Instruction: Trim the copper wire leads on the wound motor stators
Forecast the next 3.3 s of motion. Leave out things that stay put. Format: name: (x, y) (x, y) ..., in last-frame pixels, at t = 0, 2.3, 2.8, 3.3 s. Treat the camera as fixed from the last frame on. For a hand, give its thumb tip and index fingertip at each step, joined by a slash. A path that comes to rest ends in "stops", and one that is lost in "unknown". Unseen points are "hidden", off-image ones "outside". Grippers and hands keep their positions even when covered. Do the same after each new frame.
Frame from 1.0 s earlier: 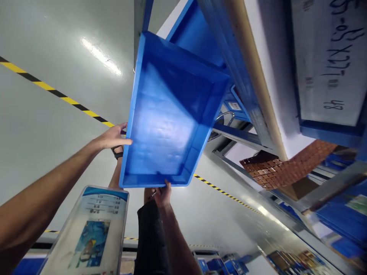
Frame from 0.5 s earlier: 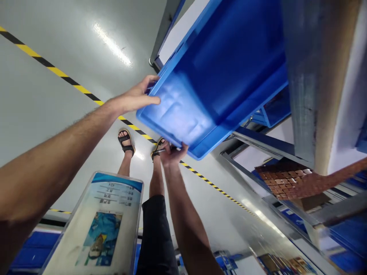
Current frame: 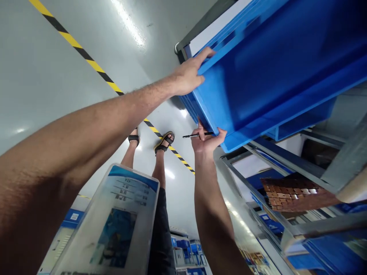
empty blue plastic tray: (275, 73) (326, 5) hidden hidden
right hand: (217, 127)/(212, 120) (269, 55)/(284, 60) unknown

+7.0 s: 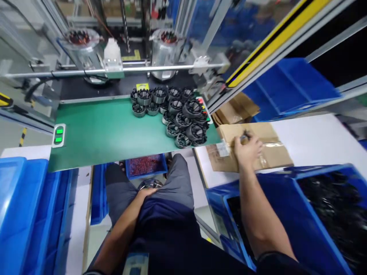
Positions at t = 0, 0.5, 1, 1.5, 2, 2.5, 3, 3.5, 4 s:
blue-handled wire cutters: (245, 137) (245, 137) (245, 137) (245, 137) (245, 137) (245, 137) (242, 135) (252, 132) (261, 140)
right hand: (236, 138)/(248, 135) (237, 140)/(245, 136) (239, 140)/(253, 138) (235, 137)/(247, 135) (236, 136)/(244, 134) (236, 135)/(243, 134) (237, 134)/(245, 135) (236, 137)/(250, 135) (248, 142)/(247, 138)

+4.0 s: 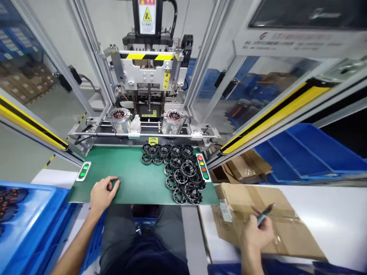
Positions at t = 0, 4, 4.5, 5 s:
blue-handled wire cutters: (264, 215) (128, 108) (122, 137) hidden
right hand: (250, 213)/(251, 207) (126, 112)/(126, 108) (118, 142)/(107, 126) unknown

